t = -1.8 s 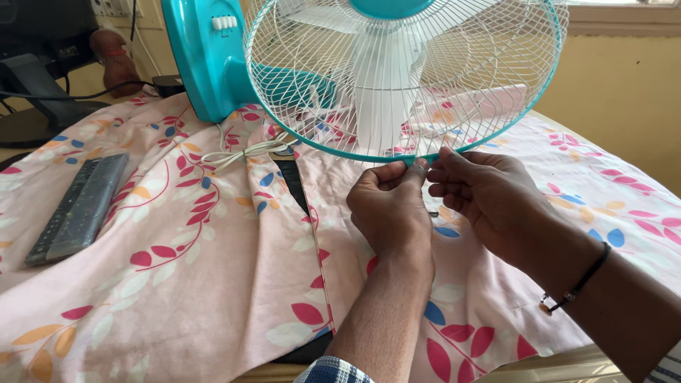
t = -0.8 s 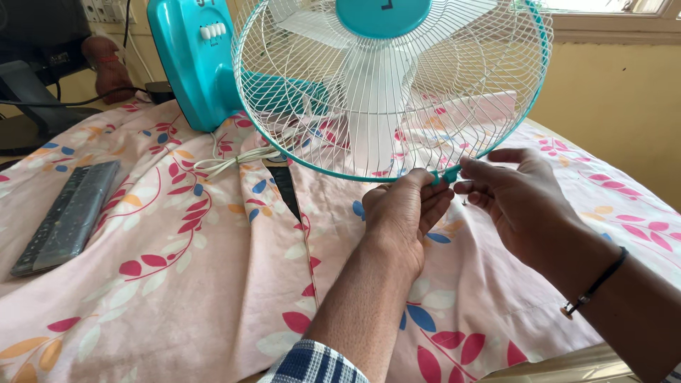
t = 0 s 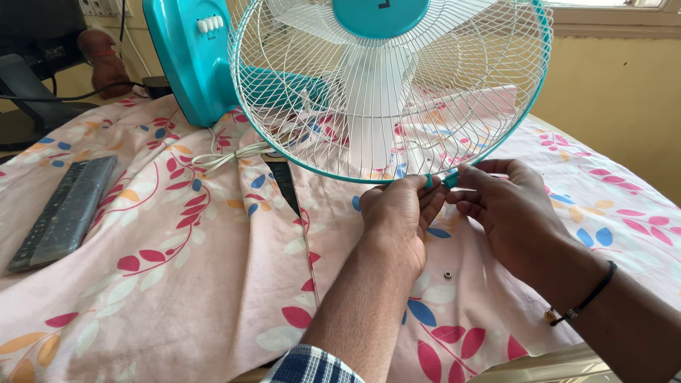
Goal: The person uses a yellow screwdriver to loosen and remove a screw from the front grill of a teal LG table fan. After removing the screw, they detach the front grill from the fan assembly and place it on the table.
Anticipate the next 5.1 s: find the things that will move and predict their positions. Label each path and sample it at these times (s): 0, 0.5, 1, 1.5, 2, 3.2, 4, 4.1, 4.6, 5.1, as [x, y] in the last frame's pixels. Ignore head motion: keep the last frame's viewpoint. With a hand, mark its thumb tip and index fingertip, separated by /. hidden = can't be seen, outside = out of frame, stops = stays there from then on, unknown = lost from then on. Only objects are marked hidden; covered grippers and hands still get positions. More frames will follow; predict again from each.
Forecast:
teal plastic fan rim ring: [388, 70] [365, 115] [360, 122] [349, 125] [349, 123] [369, 121] [364, 133] stops
white wire front grill with teal LG cap: [383, 37] [367, 39] [367, 39] [367, 36] [367, 33] [382, 25] [384, 42] [386, 43] [377, 46] [386, 46]
left hand: [422, 176]/[425, 178] [403, 180]/[413, 188] [409, 190]/[422, 195] [407, 180]/[413, 191] [400, 186]/[412, 193] [336, 187]/[345, 209] [299, 170]/[274, 165] [299, 176]/[274, 169] [322, 134]/[275, 137] [346, 123]/[263, 139]
right hand: [466, 169]/[470, 170] [509, 156]/[504, 162] [485, 185]/[494, 155] [457, 198]/[448, 209] [517, 119]/[523, 130] [496, 101]/[490, 146] [520, 109]/[505, 133] [524, 112]/[514, 135] [515, 115]/[491, 142] [510, 90]/[495, 110]

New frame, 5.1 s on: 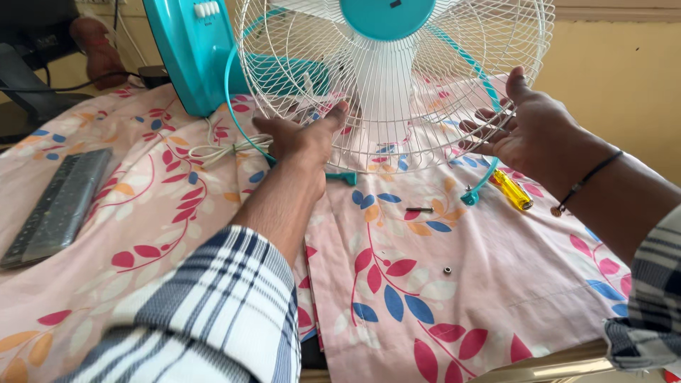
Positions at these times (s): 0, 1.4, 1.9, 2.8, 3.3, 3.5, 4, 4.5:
teal plastic fan rim ring: [362, 98] [353, 113] [339, 54] [462, 53] [409, 70] [435, 71] [464, 81] [444, 69]
white wire front grill with teal LG cap: [388, 27] [424, 34] [418, 34] [349, 39] [364, 30] stops
left hand: [347, 110]/[261, 128] [268, 154]/[223, 154] [181, 60]/[197, 79] [222, 146]/[240, 151] [242, 140]/[265, 156] [259, 131]/[280, 150] [272, 125]/[291, 128] [296, 109]/[311, 111]
right hand: [519, 72]/[503, 95] [543, 116]/[519, 133] [517, 128]/[500, 149] [504, 138]/[493, 143] [467, 195]/[469, 178] [469, 198]/[469, 192] [507, 218]/[472, 210] [481, 202]/[446, 198]

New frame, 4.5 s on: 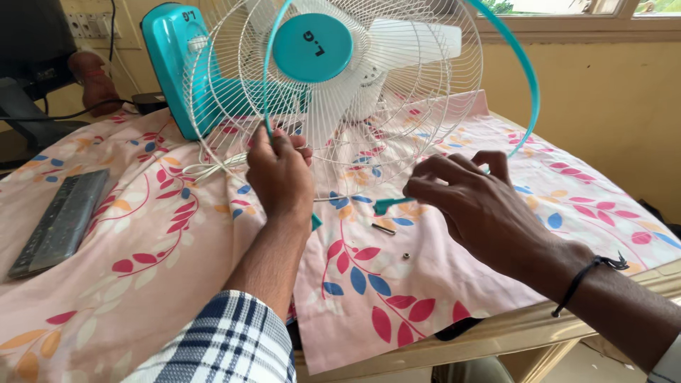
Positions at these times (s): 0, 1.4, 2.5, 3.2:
teal plastic fan rim ring: [400, 90] [408, 92] [212, 106] [36, 206]
left hand: [277, 128]/[291, 129] [361, 164]/[347, 161] [297, 176]/[272, 202] [195, 233]/[177, 275]
right hand: [439, 201]/[409, 198] [397, 219]/[411, 182] [321, 187]/[305, 154] [210, 219]/[222, 234]

